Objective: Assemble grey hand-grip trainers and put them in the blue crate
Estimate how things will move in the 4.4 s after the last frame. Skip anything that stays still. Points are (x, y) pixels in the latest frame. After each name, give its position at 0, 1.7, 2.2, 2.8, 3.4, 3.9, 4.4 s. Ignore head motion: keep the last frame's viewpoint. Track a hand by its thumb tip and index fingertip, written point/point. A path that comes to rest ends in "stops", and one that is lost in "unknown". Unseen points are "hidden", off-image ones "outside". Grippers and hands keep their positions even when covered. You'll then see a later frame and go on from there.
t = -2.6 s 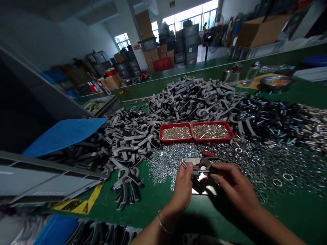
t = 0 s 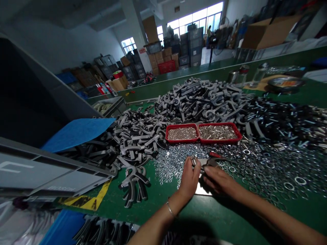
grey grip handle with spring: (198, 168) (200, 173) stops
wooden-handled claw hammer: (217, 165) hidden (249, 194) (239, 176) (248, 173) (231, 170) (227, 175)
left hand: (197, 162)/(198, 164) (207, 132)/(207, 133) (206, 132)/(209, 133) (220, 198)/(226, 196) (204, 167)/(202, 168) (207, 188)/(200, 156) (208, 188)/(200, 157)

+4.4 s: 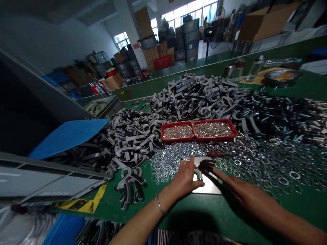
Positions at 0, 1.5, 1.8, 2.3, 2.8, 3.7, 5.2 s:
grey grip handle with spring: (198, 174) (209, 168) (222, 185) (219, 186) (205, 198) (208, 202) (202, 180)
wooden-handled claw hammer: (222, 175) (245, 185) stops
grey hooked grip handle: hidden hidden hidden (177, 158) (188, 188) (194, 184) (194, 172)
left hand: (204, 187)/(196, 156) (188, 113)/(188, 116) (184, 109)/(185, 111) (183, 170)/(180, 149) (188, 180)/(195, 184) (197, 184)/(200, 187) (203, 129)/(204, 130)
right hand: (228, 185)/(218, 168) (220, 156)/(214, 157) (223, 169)/(216, 176) (214, 165)/(212, 174) (200, 181)/(202, 184) (204, 185)/(206, 191) (213, 128)/(213, 129)

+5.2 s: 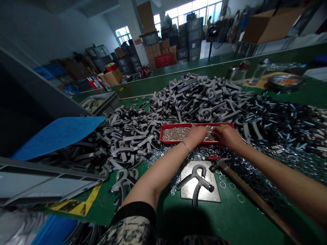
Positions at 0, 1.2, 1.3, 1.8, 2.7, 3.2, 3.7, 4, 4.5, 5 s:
grey grip handle with spring: (200, 184) (201, 184) (200, 184) (205, 183) (186, 177) (192, 187) (191, 188) (191, 189) (191, 186) (192, 180)
wooden-handled claw hammer: (247, 190) (247, 190) (247, 190) (240, 174) (270, 177) stops
grey hooked grip handle: (193, 176) (195, 175) (196, 173) (196, 172) (196, 182) (205, 188) (206, 192) (208, 196) (204, 184) (203, 182)
small red-handled tool: (213, 159) hidden hidden hidden (212, 158) (216, 156) (206, 168) (195, 168) (216, 148) hidden
left hand: (204, 132)/(204, 132) (196, 173)/(196, 175) (197, 173)/(197, 175) (205, 191)/(202, 178) (189, 183)/(190, 172) (195, 185)/(192, 176) (196, 187)/(191, 176) (195, 187)/(192, 176) (197, 183)/(192, 169) unknown
right hand: (214, 131)/(214, 132) (207, 166)/(205, 169) (210, 167)/(210, 166) (229, 175)/(230, 174) (217, 162)/(218, 162) (210, 158)/(210, 159) (199, 171)/(202, 171) (193, 173)/(195, 172) (220, 154)/(222, 152) (186, 135)/(187, 136)

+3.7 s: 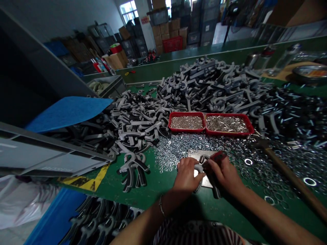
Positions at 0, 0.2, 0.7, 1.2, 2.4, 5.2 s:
grey grip handle with spring: (197, 176) (197, 176) (197, 173) (199, 168) stops
wooden-handled claw hammer: (287, 174) (287, 174) (287, 174) (287, 174) (287, 174) (245, 175)
grey hooked grip handle: (213, 180) (214, 184) (211, 172) (210, 171) (211, 175) (211, 171)
small red-handled tool: (217, 157) (205, 156) (228, 139) hidden (220, 142) (220, 142)
right hand: (209, 160)/(212, 159) (203, 161)/(205, 160) (232, 145)/(234, 143) (196, 124)/(196, 125) (205, 165)/(205, 165) (245, 181)/(239, 189)

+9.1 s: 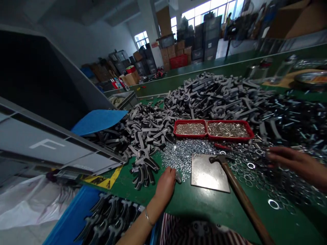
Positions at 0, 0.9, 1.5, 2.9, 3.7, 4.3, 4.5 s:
grey grip handle with spring: (176, 177) (189, 183) (197, 190) (200, 181) (201, 180) (200, 178) (201, 174)
left hand: (171, 178)/(175, 175) (199, 183)/(199, 181) (206, 194)/(204, 183) (209, 185)/(201, 176) (207, 185)/(201, 176) (200, 172)/(202, 176) (202, 167)/(204, 171)
right hand: (263, 147)/(261, 153) (208, 182)/(207, 184) (213, 183)/(210, 183) (211, 177)/(212, 173) (210, 179)/(211, 175) (249, 196)/(245, 194) (276, 209)/(273, 210)

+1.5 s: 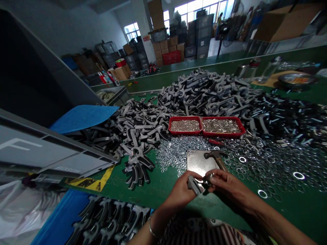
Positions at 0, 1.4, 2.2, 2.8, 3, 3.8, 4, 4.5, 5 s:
grey grip handle with spring: (195, 186) (198, 177) (198, 176) (198, 174) (199, 171) (204, 164) (202, 163) (193, 156) (195, 158)
left hand: (203, 190)/(201, 179) (206, 181)/(198, 172) (204, 180)/(198, 172) (198, 168)/(200, 172) (199, 163)/(201, 167) (207, 160)/(206, 160) (205, 159)/(206, 161) (194, 151)/(196, 155) (197, 152)/(201, 158)
right hand: (210, 178)/(207, 178) (209, 173)/(209, 169) (208, 175)/(208, 171) (244, 189)/(239, 187) (266, 198)/(263, 199) (213, 170)/(213, 171) (212, 169)/(212, 171) (236, 158)/(229, 152) (276, 138)/(278, 142)

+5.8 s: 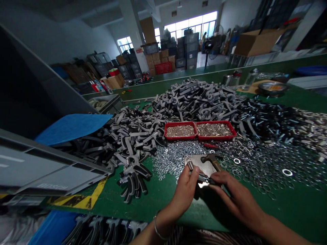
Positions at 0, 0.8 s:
black adjuster screw: (213, 182) (203, 179)
left hand: (197, 168)/(201, 173) (193, 169)/(194, 172)
right hand: (213, 187)/(210, 181) (202, 181)/(204, 183)

